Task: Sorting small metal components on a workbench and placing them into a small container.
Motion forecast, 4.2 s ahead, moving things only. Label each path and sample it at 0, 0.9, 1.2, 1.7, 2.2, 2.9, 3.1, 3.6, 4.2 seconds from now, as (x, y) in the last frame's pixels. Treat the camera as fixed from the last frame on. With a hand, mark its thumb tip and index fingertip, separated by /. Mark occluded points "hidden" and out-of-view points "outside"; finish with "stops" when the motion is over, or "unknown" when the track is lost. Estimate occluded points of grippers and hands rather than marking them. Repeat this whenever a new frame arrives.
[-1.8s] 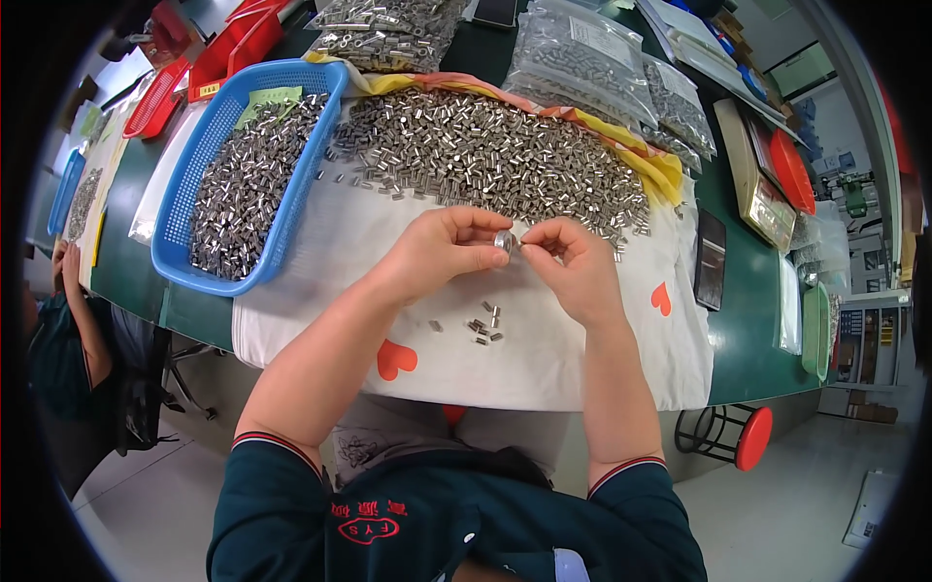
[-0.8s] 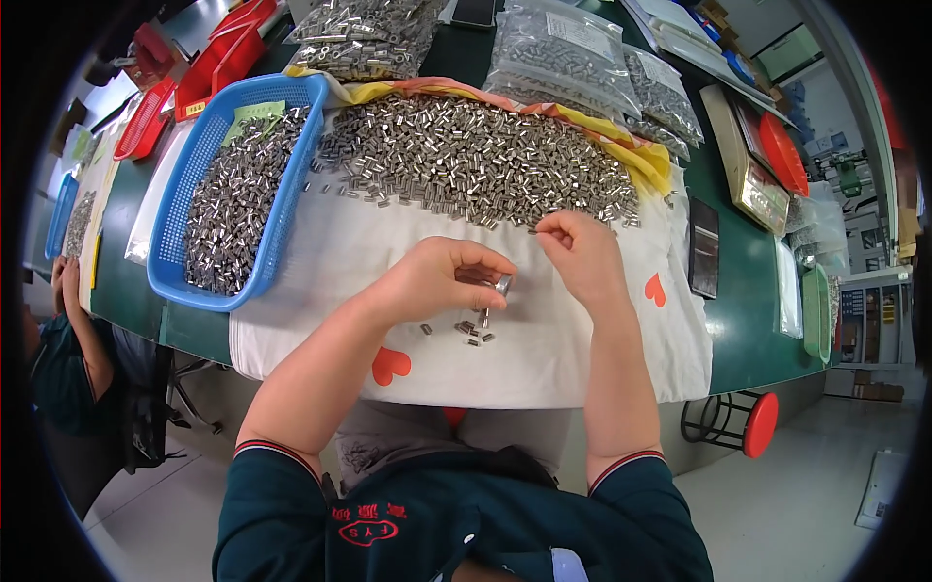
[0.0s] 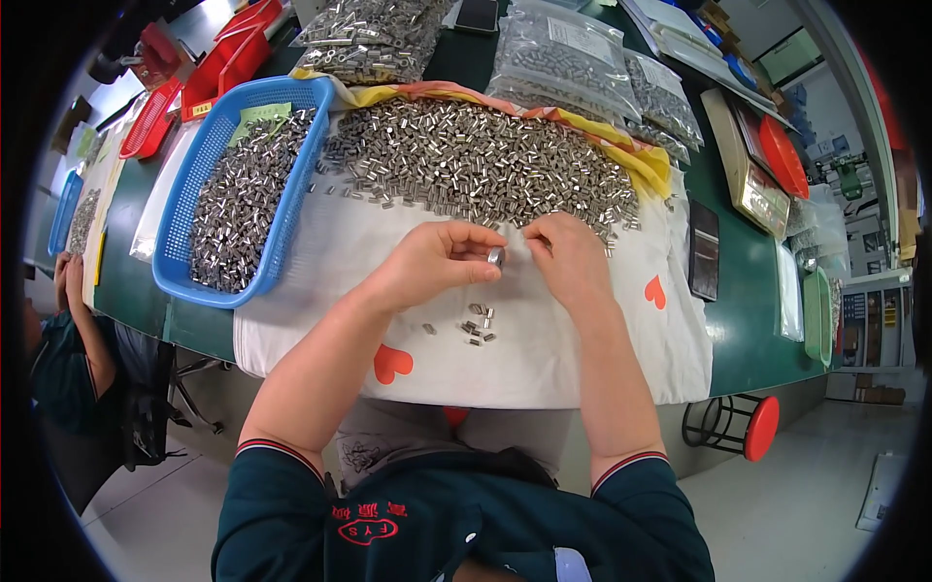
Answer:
silver ring gauge: (495, 258) (494, 248) (495, 260) (502, 283) (493, 247) (494, 250) (496, 258) (506, 283) (493, 245)
left hand: (494, 272)/(502, 245) (490, 263)/(493, 236) (496, 278)/(502, 251) (494, 301)/(507, 271) (490, 261)/(496, 232) (492, 265)/(495, 237) (495, 271)/(501, 243) (502, 304)/(512, 274) (492, 259)/(498, 232)
right hand: (533, 240)/(533, 236) (507, 259)/(508, 248) (519, 258)/(517, 246) (533, 240)/(535, 235) (510, 256)/(509, 249) (507, 259)/(507, 253) (512, 263)/(514, 250) (517, 239)/(520, 234) (525, 250)/(524, 243)

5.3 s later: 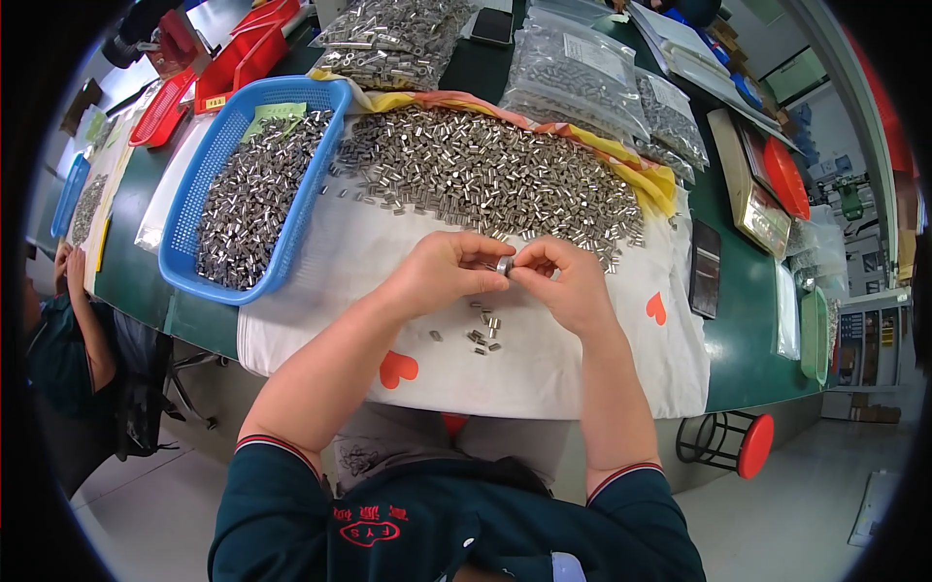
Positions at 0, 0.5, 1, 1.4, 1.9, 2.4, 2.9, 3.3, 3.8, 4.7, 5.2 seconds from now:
silver ring gauge: (504, 266) (515, 302) (500, 253) (499, 256) (501, 255) (514, 319) (509, 339) (508, 323) (490, 253) (500, 262) (496, 287)
small metal sleeve: hidden hidden hidden hidden hidden hidden hidden (550, 198) (498, 260) (504, 266) hidden
left hand: (502, 282)/(509, 253) (505, 327)/(521, 296) (499, 269)/(505, 242) (497, 270)/(504, 244) (499, 270)/(505, 244) (505, 332)/(517, 307) (499, 352)/(515, 328) (498, 341)/(509, 310) (488, 266)/(498, 237) (496, 277)/(503, 249) (492, 304)/(505, 276)
right hand: (522, 274)/(521, 268) (515, 249)/(514, 244) (523, 257)/(520, 249) (516, 267)/(515, 259) (518, 266)/(519, 259) (519, 239)/(519, 214) (519, 224)/(517, 207) (554, 208)/(555, 198) (508, 268)/(507, 259) (512, 270)/(515, 265) (537, 262)/(537, 250)

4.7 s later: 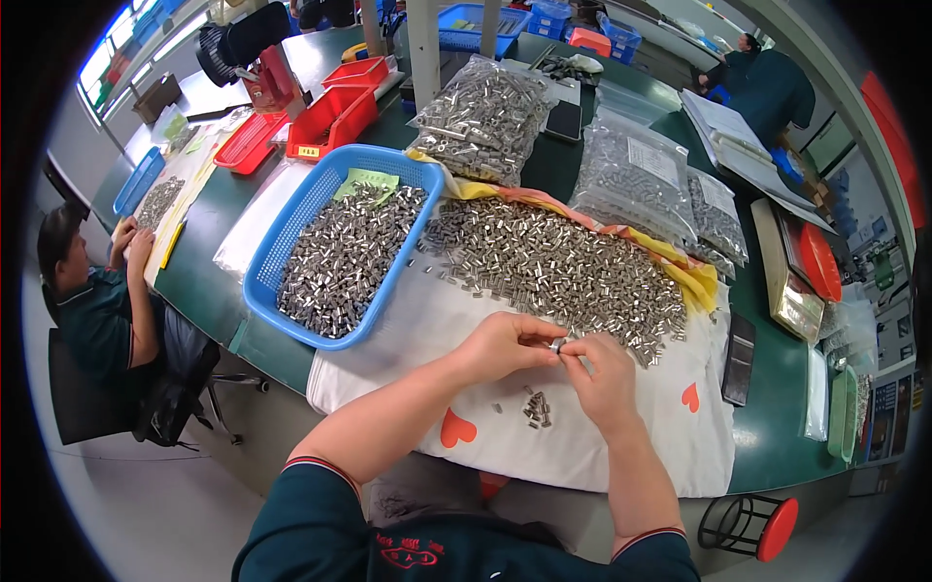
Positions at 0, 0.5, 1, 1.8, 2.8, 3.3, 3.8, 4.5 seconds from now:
silver ring gauge: (558, 345) (552, 367) (553, 344) (553, 358) (553, 340) (555, 351) (569, 389) (565, 336)
small metal sleeve: hidden hidden (577, 340) (562, 355) hidden hidden hidden hidden
left hand: (553, 358)/(561, 334) (548, 381)/(561, 358) (551, 361)/(560, 339) (551, 371)/(560, 346) (551, 354)/(559, 331) (552, 362)/(562, 340) (557, 406)/(573, 382) (562, 350)/(567, 325)
right hand: (569, 353)/(571, 349) (589, 348)/(591, 337) (584, 347)/(584, 341) (572, 360)/(572, 351) (567, 352)/(567, 345) (567, 358)/(570, 350) (573, 340)/(572, 333) (577, 343)/(576, 338)

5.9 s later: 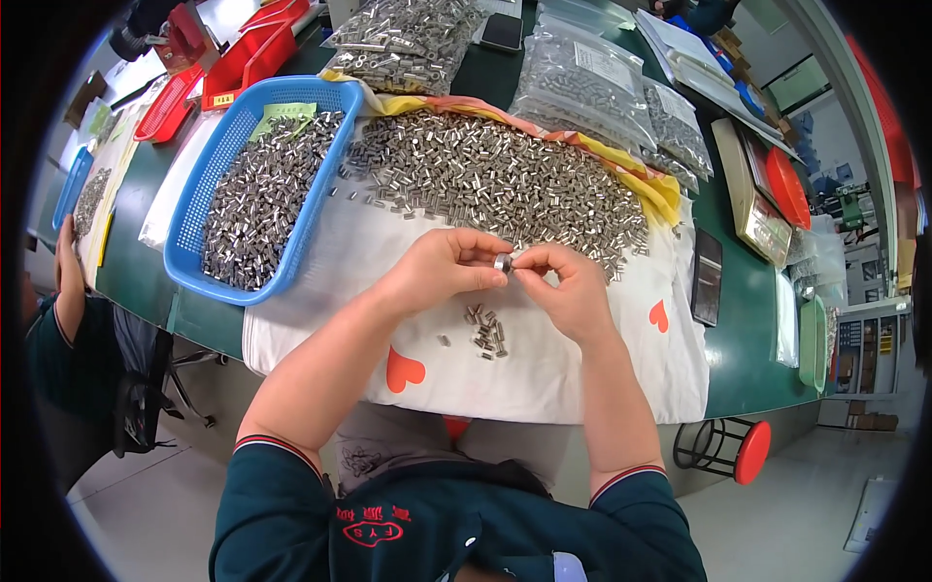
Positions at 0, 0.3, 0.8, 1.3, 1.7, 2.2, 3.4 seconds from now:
silver ring gauge: (502, 262) (501, 261) (507, 299) (502, 277) (498, 260) stops
left hand: (500, 277)/(507, 253) (501, 277)/(508, 253) (502, 313)/(513, 286) (501, 298)/(510, 273) (497, 273)/(505, 246) stops

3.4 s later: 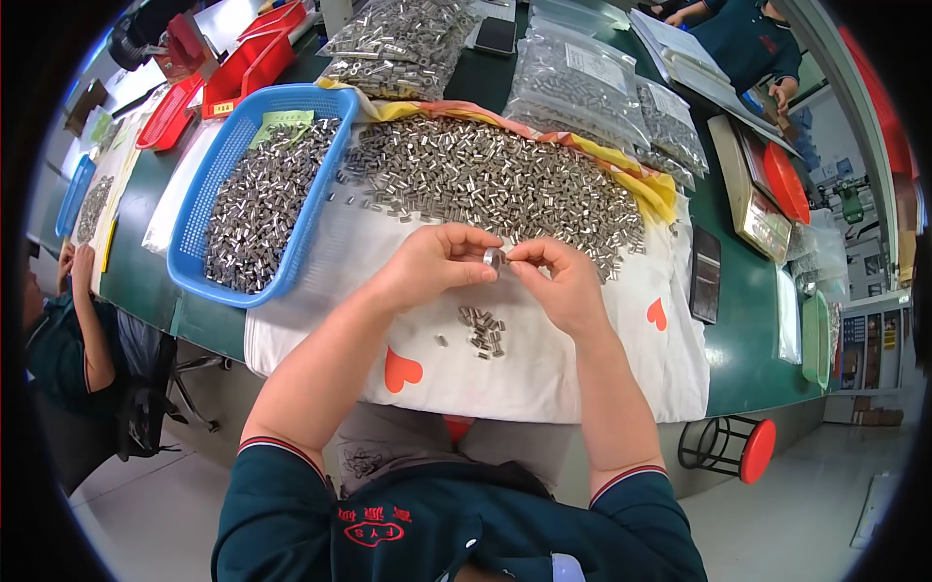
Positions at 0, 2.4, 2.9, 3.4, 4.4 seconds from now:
silver ring gauge: (492, 258) (484, 263) (483, 264) (479, 261) (501, 301)
left hand: (491, 275)/(499, 249) (482, 277)/(486, 250) (481, 280)/(486, 248) (478, 275)/(481, 245) (499, 319)/(509, 291)

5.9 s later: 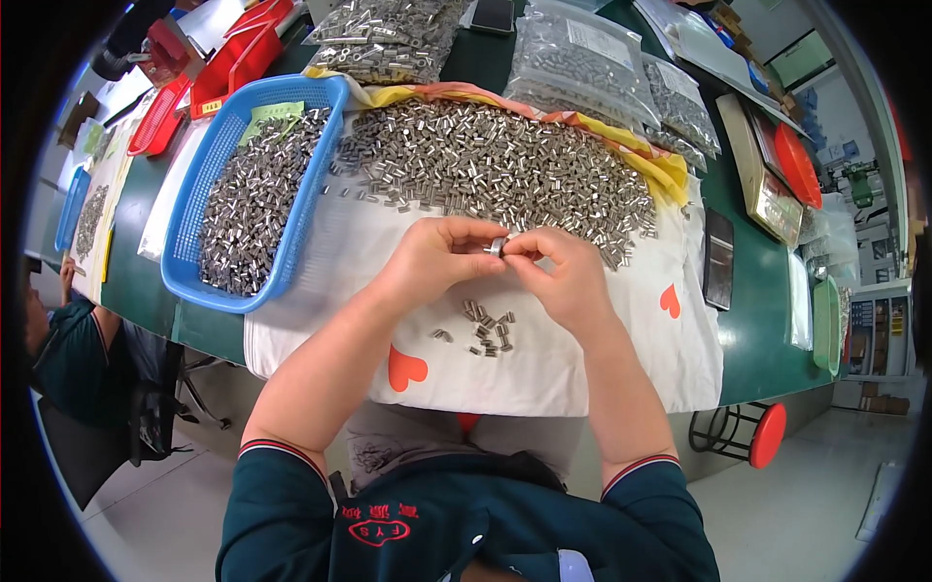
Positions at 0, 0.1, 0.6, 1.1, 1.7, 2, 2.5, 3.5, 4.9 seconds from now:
silver ring gauge: (498, 247) (502, 254) (511, 317) (509, 288) (499, 244) (499, 246) (502, 261) (495, 242) (491, 236)
left hand: (500, 262)/(502, 232) (502, 269)/(506, 239) (503, 339)/(518, 307) (500, 312)/(518, 281) (497, 261)/(503, 231) (497, 263)/(500, 233) (501, 279)/(510, 247) (497, 259)/(501, 230) (494, 254)/(499, 225)
right hand: (518, 258)/(520, 248) (520, 264)/(522, 253) (508, 233)/(509, 227) (514, 248)/(514, 242) (515, 252)/(515, 244) (517, 257)/(516, 249) (519, 262)/(522, 255) (515, 253)/(514, 246) (527, 245)/(525, 239)

